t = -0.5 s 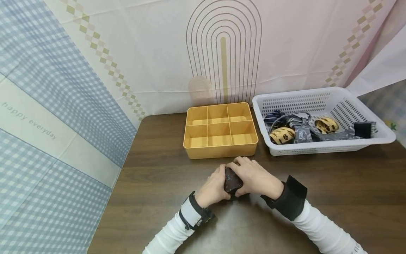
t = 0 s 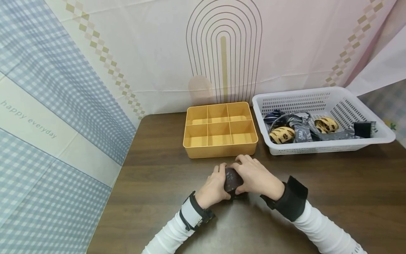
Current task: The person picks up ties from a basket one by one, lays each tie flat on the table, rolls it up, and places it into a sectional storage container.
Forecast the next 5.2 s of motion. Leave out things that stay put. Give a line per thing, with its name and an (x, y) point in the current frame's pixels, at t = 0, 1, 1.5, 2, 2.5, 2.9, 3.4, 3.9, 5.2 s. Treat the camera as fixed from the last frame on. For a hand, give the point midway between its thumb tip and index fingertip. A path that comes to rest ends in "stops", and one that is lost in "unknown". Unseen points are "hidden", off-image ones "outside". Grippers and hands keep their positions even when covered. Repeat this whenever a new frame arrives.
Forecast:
dark brown patterned tie: (233, 181) (235, 177) (234, 178) (231, 178) (226, 176) (221, 170) (193, 131) (197, 135) (200, 138)
left hand: (230, 180) (233, 171) (233, 180) (229, 178) (229, 174) (224, 168) (194, 130) (197, 132) (204, 145)
right hand: (235, 180) (246, 180) (245, 180) (232, 176) (232, 179) (226, 176) (242, 152) (284, 130) (317, 121)

